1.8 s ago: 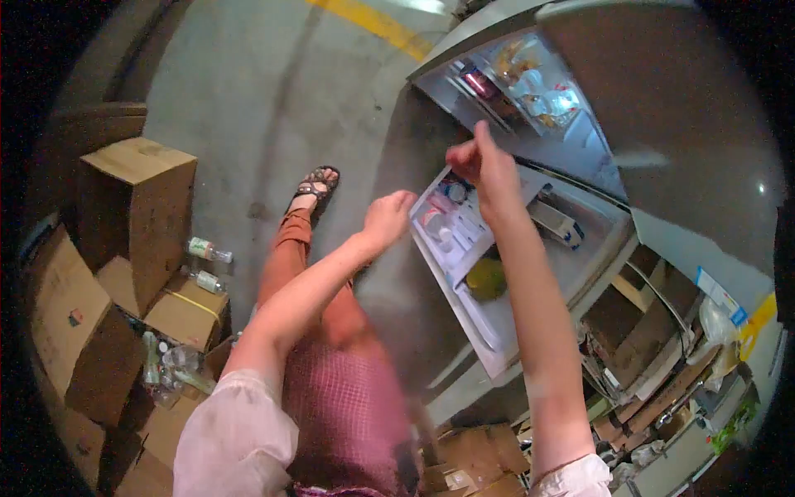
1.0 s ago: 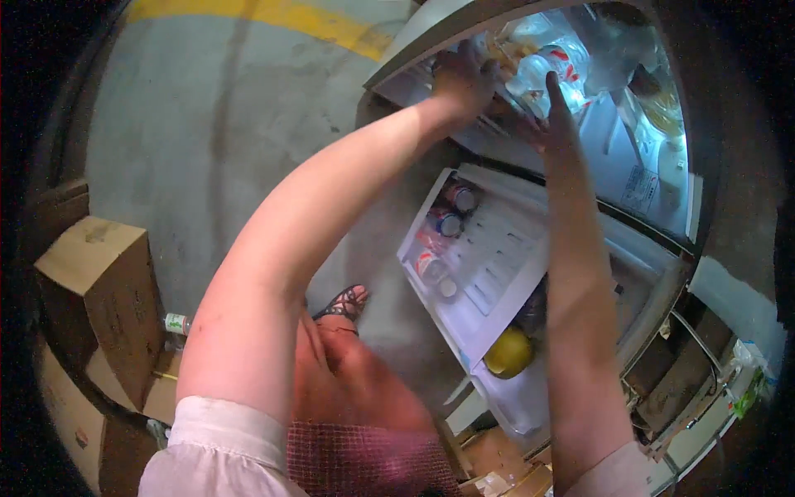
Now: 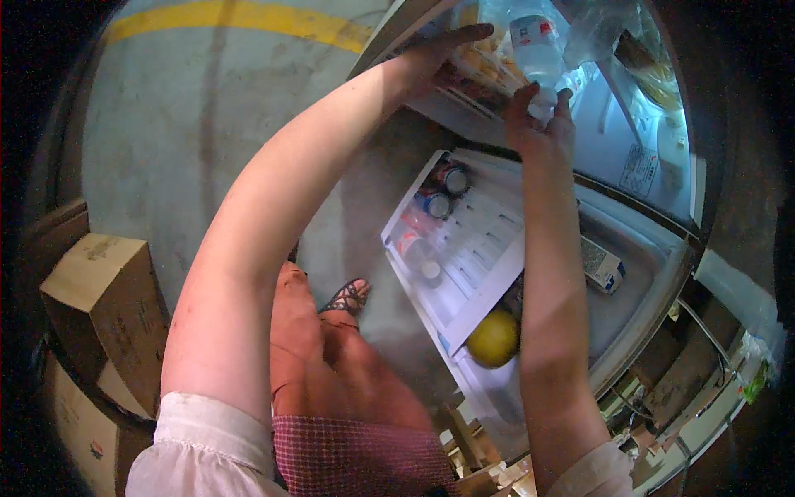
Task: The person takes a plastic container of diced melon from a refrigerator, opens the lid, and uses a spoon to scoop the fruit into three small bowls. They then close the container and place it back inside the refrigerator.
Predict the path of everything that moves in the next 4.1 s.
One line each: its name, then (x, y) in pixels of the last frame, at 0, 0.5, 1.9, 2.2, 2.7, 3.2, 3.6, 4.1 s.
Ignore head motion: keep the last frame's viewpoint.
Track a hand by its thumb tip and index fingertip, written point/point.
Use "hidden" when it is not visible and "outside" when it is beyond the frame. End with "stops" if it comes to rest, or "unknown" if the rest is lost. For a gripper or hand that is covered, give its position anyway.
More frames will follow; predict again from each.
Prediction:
clear plastic container of diced melon: (487, 65) (497, 75) (346, 170) (278, 265) hidden hidden hidden hidden
clear water bottle with red and white label: (542, 60) (577, 63) (547, 88) hidden hidden hidden hidden hidden
left hand: (491, 34)/(492, 46) (466, 79)/(470, 91) (252, 250)/(281, 192) (164, 410)/(177, 308) unknown
right hand: (567, 92)/(535, 85) (597, 109)/(566, 89) (530, 120)/(515, 112) (511, 148)/(446, 134) unknown

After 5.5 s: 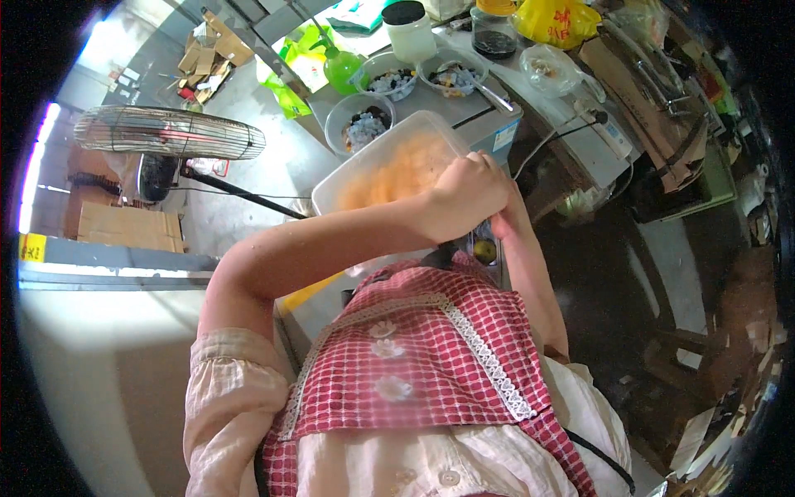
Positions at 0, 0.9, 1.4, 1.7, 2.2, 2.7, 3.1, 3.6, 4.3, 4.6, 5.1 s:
clear plastic container of diced melon: (395, 176) (430, 165) (415, 189) (416, 187) (415, 182) (417, 182) (416, 180) (417, 179) (417, 180) (413, 184) (427, 174)
left hand: (479, 199)/(483, 185) (510, 195)/(513, 182) (516, 177)/(506, 162) (503, 174)/(504, 161) (503, 173)/(506, 158) (518, 166)/(500, 148) (517, 169)/(501, 153) (512, 168)/(501, 153) (514, 165)/(499, 156) (494, 173)/(459, 172) (363, 251)/(388, 214)
right hand: (486, 173)/(476, 158) (523, 176)/(510, 171) (500, 181)/(494, 169) (501, 177)/(496, 160) (502, 176)/(498, 166) (517, 170)/(513, 157) (513, 168)/(512, 154) (521, 158)/(506, 154) (515, 159)/(508, 157) (516, 164)/(507, 163) (520, 171)/(514, 168)

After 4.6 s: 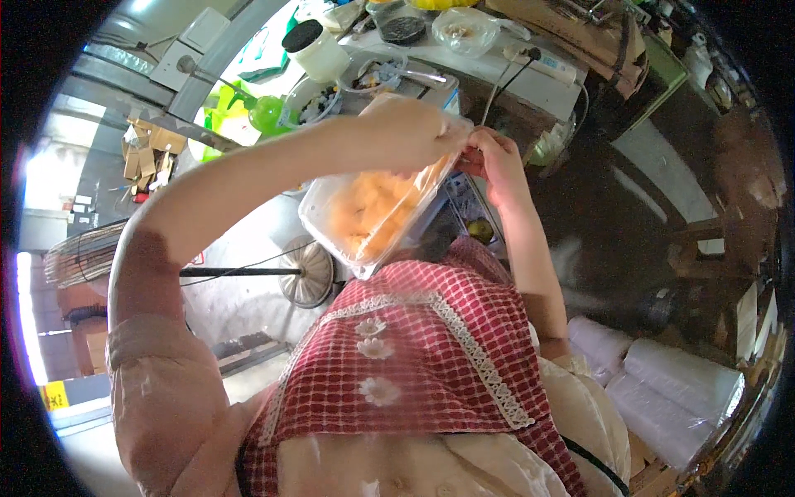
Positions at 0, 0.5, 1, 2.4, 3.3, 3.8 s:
clear plastic container of diced melon: (379, 196) (388, 180) (387, 178) (387, 177) (389, 178) (388, 187)
left hand: (455, 151)/(419, 164) (357, 284)/(365, 237) (351, 279)/(362, 242) (363, 257)/(360, 230) (365, 224)/(358, 221) (289, 181)/(281, 155)
right hand: (474, 132)/(464, 135) (480, 138)/(472, 137) (481, 133)/(473, 136) (481, 127)/(474, 134) (486, 129)/(478, 138) (489, 130)/(482, 132)

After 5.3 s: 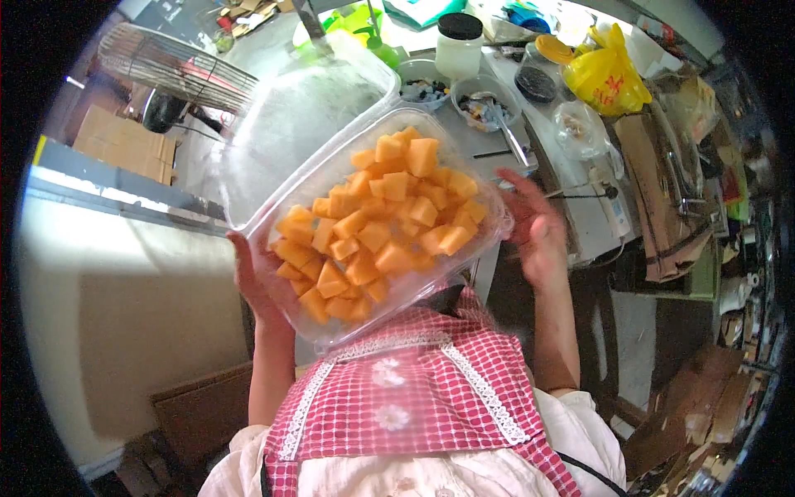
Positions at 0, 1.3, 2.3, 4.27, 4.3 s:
clear plastic container of diced melon: (376, 226) (339, 192) (349, 232) (344, 240) (341, 238)
metal spoon: (511, 140) (549, 103) (359, 184) (483, 71) (490, 67)
left hand: (228, 234)/(282, 202) (187, 195)/(251, 171) (219, 199)/(296, 189) (204, 239)/(269, 218) (196, 244)/(260, 219)
right hand: (538, 223)/(504, 178) (600, 118)/(586, 110) (446, 219)/(423, 203) (551, 45)/(525, 50) (556, 42)/(531, 45)

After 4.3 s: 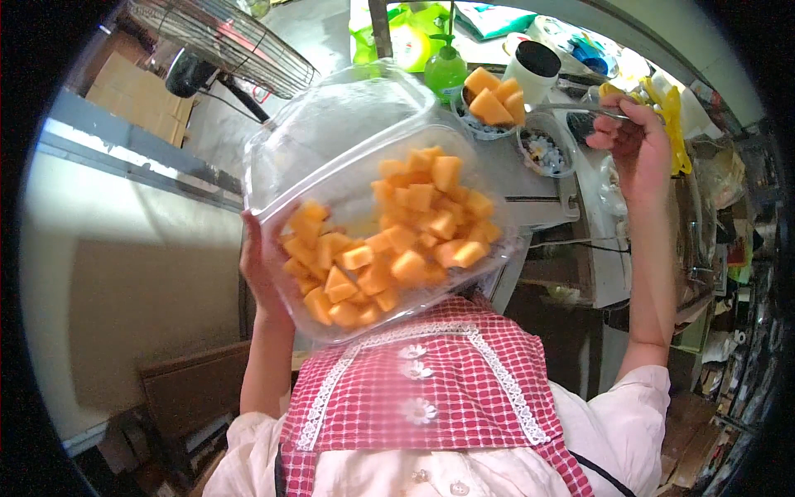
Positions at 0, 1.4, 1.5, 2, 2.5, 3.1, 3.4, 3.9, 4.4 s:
clear plastic container of diced melon: (386, 236) (373, 249) (374, 251) (382, 270) (389, 278) (392, 281) (386, 272) (379, 264) (376, 265)
metal spoon: (559, 107) (454, 175) (451, 173) (454, 206) (459, 199) (436, 212) (443, 214) (452, 197) (485, 163)
left hand: (240, 215)/(307, 200) (232, 227)/(305, 215) (235, 229)/(306, 217) (241, 221)/(318, 217) (264, 218)/(333, 224) (268, 212)/(335, 217) (260, 216)/(326, 219) (244, 221)/(314, 218) (234, 234)/(298, 226)
right hand: (627, 105)/(604, 101) (541, 222)/(508, 207) (541, 221)/(517, 202) (532, 230)/(510, 213) (504, 161)/(489, 173) (458, 159)/(453, 178) (461, 159)/(456, 184) (518, 158)/(494, 166) (571, 124)/(541, 129)

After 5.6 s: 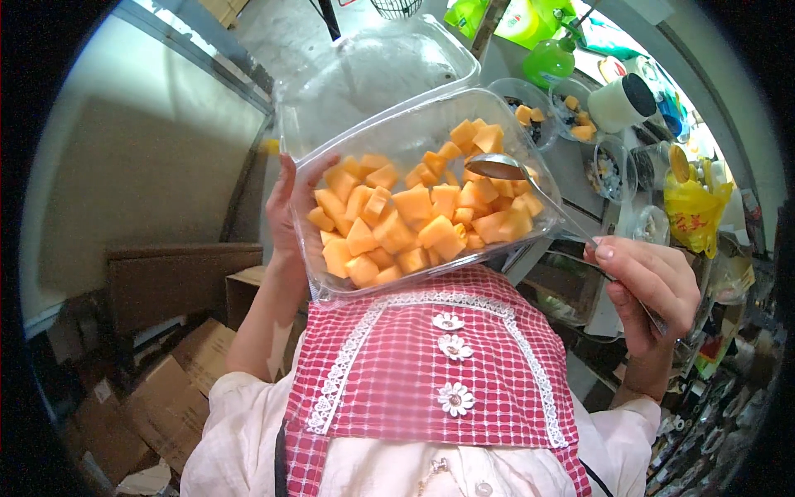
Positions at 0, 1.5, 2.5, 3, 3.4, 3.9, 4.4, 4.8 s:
clear plastic container of diced melon: (422, 199) (434, 225) (437, 205) (415, 171) (424, 174) (443, 203) (445, 218) (440, 210)
metal spoon: (562, 215) (536, 192) (570, 187) (664, 199) (661, 213) (549, 233) (539, 220) (542, 215)
left hand: (278, 155)/(343, 155) (310, 137)/(375, 158) (293, 136)/(359, 146) (265, 129)/(319, 128) (275, 121)/(329, 122) (306, 119)/(373, 139) (326, 125)/(386, 152) (308, 132)/(372, 148)
right hand: (610, 282)/(604, 257) (571, 147)/(557, 166) (649, 186)/(622, 181) (692, 233)/(683, 222) (666, 243)/(666, 229) (595, 280)/(589, 256) (582, 184)/(562, 196) (599, 193)/(575, 201)

